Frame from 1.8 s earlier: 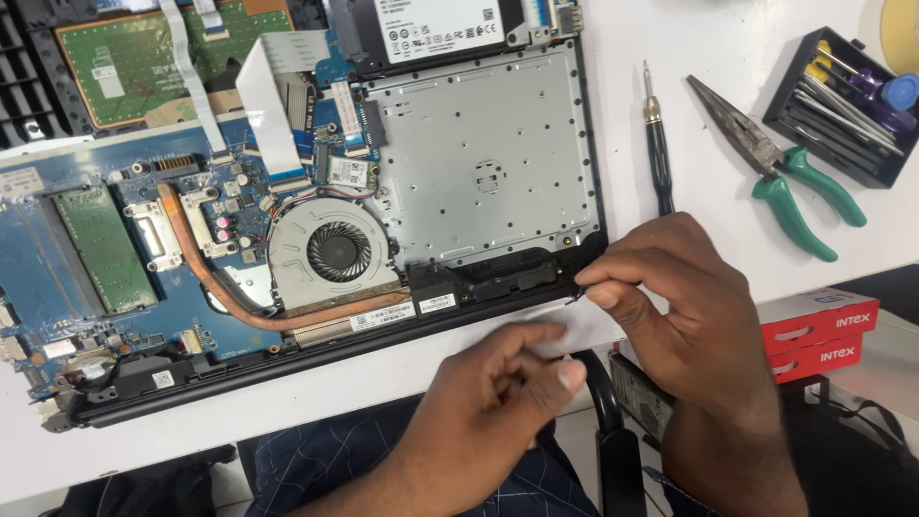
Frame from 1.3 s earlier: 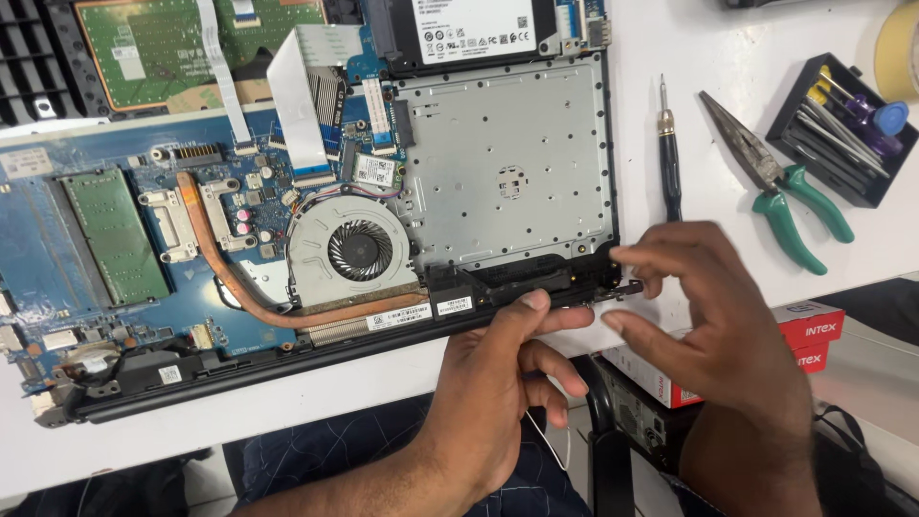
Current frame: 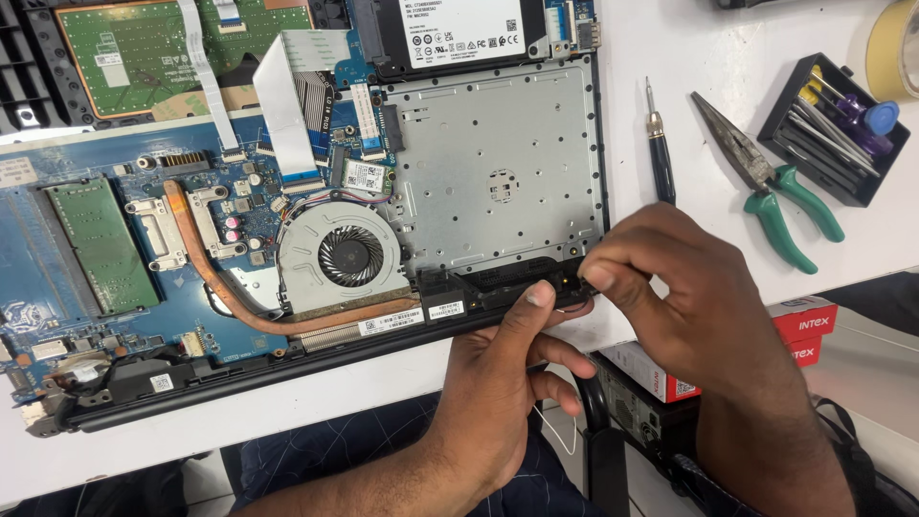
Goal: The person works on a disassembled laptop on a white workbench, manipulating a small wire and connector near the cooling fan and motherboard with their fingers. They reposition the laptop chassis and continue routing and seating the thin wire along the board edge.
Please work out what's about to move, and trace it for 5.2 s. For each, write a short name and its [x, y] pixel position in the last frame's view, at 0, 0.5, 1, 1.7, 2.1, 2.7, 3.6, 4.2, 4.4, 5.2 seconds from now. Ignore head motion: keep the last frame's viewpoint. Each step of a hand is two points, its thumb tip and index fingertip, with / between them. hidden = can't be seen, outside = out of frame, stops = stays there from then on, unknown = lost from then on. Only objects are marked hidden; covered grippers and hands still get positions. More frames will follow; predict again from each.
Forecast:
thin white antenna wire: [554, 428] [558, 438] [548, 438] [557, 458] [508, 484] [512, 418] [517, 317] [560, 261] [543, 266] [403, 287]
disassembled laptop: [304, 192] [302, 193] [299, 193] [299, 191] [267, 179] stops
left hand: [538, 288]/[576, 303] [536, 297]/[578, 309] [532, 301]/[573, 304] [527, 310]/[571, 309] [557, 379]/[584, 379] [592, 344]/[612, 307] [610, 261]/[592, 252] [524, 251]/[502, 251] [504, 261]/[495, 262] [299, 314]/[311, 296]
right hand: [590, 273]/[592, 266] [583, 266]/[592, 263] [580, 264]/[586, 266] [566, 274]/[586, 258] [624, 281]/[623, 253] [666, 325]/[672, 311] [613, 295]/[631, 278] [610, 286]/[598, 269] [604, 288]/[598, 267] [557, 283]/[547, 253]

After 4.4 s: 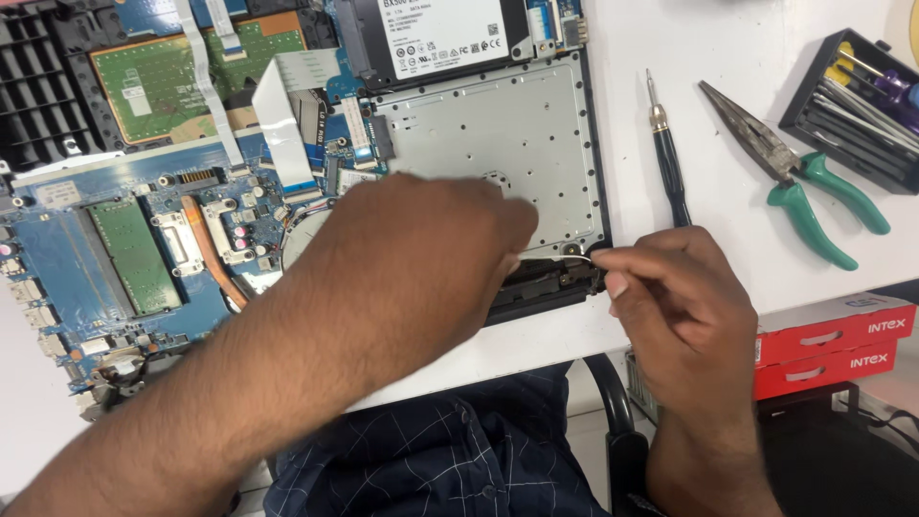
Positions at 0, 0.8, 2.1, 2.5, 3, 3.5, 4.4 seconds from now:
thin white antenna wire: [543, 258] [403, 281] [411, 289] [349, 301] [372, 279] [373, 272] [355, 196]
left hand: [498, 252]/[490, 255] [301, 306]/[313, 289] [284, 322]/[321, 293] [236, 306]/[237, 259] [370, 372]/[388, 308] [387, 350]/[401, 308] [421, 312]/[407, 280]
right hand: [612, 280]/[604, 258] [560, 276]/[548, 245] [557, 290]/[502, 272] [525, 303]/[450, 288] [515, 326]/[439, 293] [494, 354]/[449, 302] [476, 340]/[455, 307]

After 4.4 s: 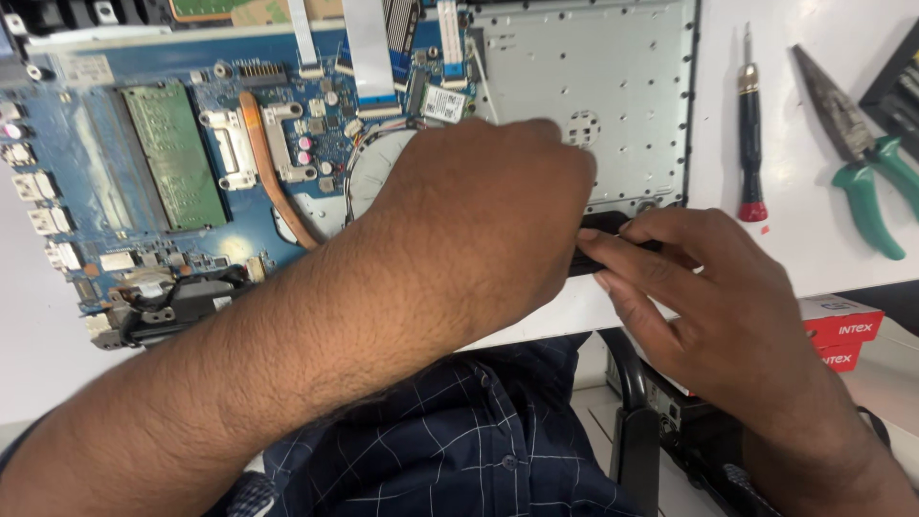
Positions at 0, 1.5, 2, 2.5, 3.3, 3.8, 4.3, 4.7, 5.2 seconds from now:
thin white antenna wire: [491, 103] [583, 228] [584, 229] [587, 216] [460, 203] [447, 163] [436, 177] [515, 199] [525, 198]
left hand: [553, 243]/[538, 207] [532, 267]/[542, 238] [522, 259]/[544, 232] [540, 262]/[549, 243] [491, 246]/[512, 194] [488, 248]/[496, 208] [475, 261]/[466, 229] [467, 202]/[466, 193] [489, 147]/[464, 153]
right hand: [601, 281]/[589, 242] [612, 269]/[590, 252] [594, 260]/[592, 250] [599, 255]/[597, 237] [583, 243]/[544, 206] [574, 245]/[537, 210] [578, 245]/[539, 210] [559, 236]/[558, 190] [554, 245]/[539, 201]

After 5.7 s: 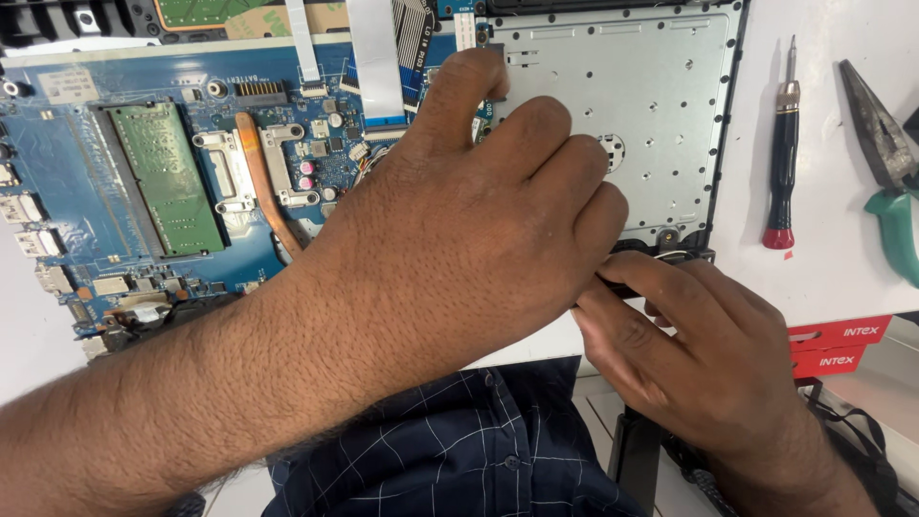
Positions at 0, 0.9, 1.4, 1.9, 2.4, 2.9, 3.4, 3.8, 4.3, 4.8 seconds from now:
thin white antenna wire: [666, 256] [667, 265] hidden hidden hidden [647, 277] [605, 278] [580, 279] [551, 280] [536, 279]
left hand: [583, 227]/[559, 206] [565, 277]/[551, 254] [562, 289]/[536, 270] [569, 263]/[533, 254] [567, 235]/[538, 222] [559, 249]/[547, 234] [547, 235]/[548, 227] [538, 229]/[545, 222] [532, 259]/[550, 252] [546, 233]/[574, 228]
right hand: [583, 311]/[577, 275] [587, 317]/[579, 303] [583, 318]/[601, 286] [580, 313]/[603, 279] [576, 321]/[568, 284] [586, 313]/[590, 297] [581, 319]/[574, 298] [586, 331]/[570, 287] [593, 327]/[585, 275] [590, 323]/[567, 295]

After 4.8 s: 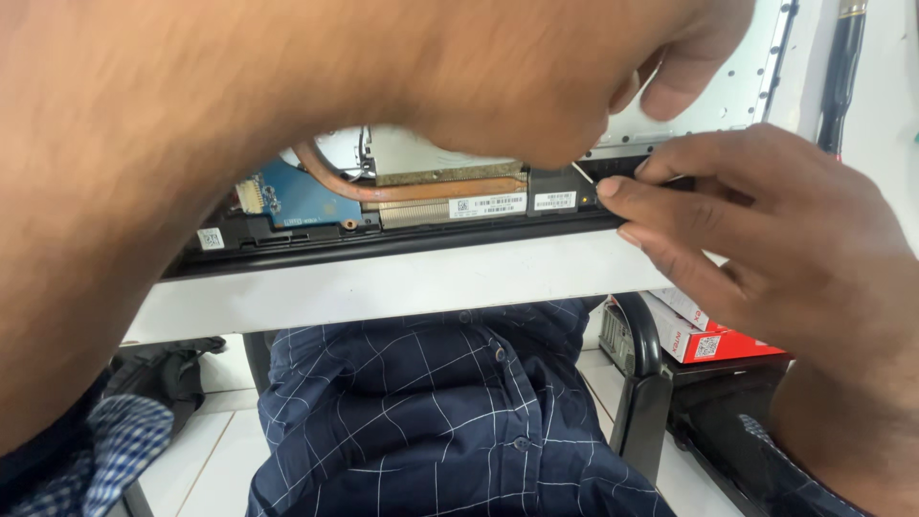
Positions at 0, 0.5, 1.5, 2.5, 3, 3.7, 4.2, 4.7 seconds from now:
thin white antenna wire: [583, 172] [610, 181] [582, 128] outside [486, 17] [550, 6] hidden hidden
left hand: [605, 102]/[650, 82] [487, 152]/[518, 78] [482, 220]/[529, 118] [543, 112]/[561, 14] [556, 137]/[521, 90] [586, 109]/[592, 32] [687, 85]/outside [622, 69]/outside
right hand: [640, 235]/[619, 197] [635, 230]/[632, 188] [640, 234]/[620, 196] [620, 186]/[618, 155] [612, 191]/[619, 148] [623, 184]/[613, 139] [660, 190]/[650, 160] [650, 177]/[640, 157]

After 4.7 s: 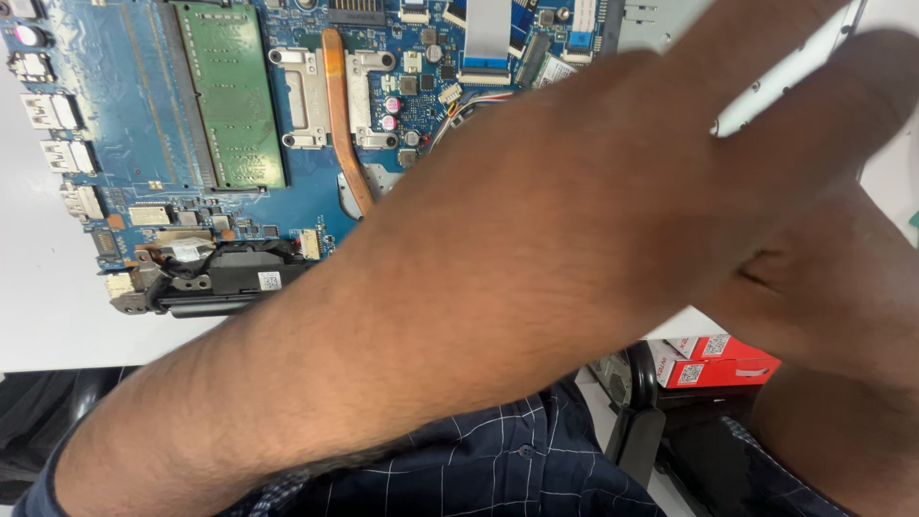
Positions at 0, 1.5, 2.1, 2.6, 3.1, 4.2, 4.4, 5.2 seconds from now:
thin white antenna wire: hidden [615, 194] [605, 208] [632, 197] [613, 214] [624, 187] [630, 177] [607, 170]
left hand: [664, 201]/[785, 117] [543, 322]/[578, 254] [523, 320]/[570, 246] [535, 267]/[563, 190] [552, 320]/[574, 249] [535, 329]/[574, 237] [532, 339]/[573, 239] [527, 335]/[556, 238]
right hand: [665, 253]/[657, 233] [658, 196]/[650, 167] [626, 212]/[621, 187] [622, 212]/[609, 187] [625, 220]/[613, 192] [597, 212]/[613, 186] [610, 199]/[604, 173] [615, 186]/[612, 162]

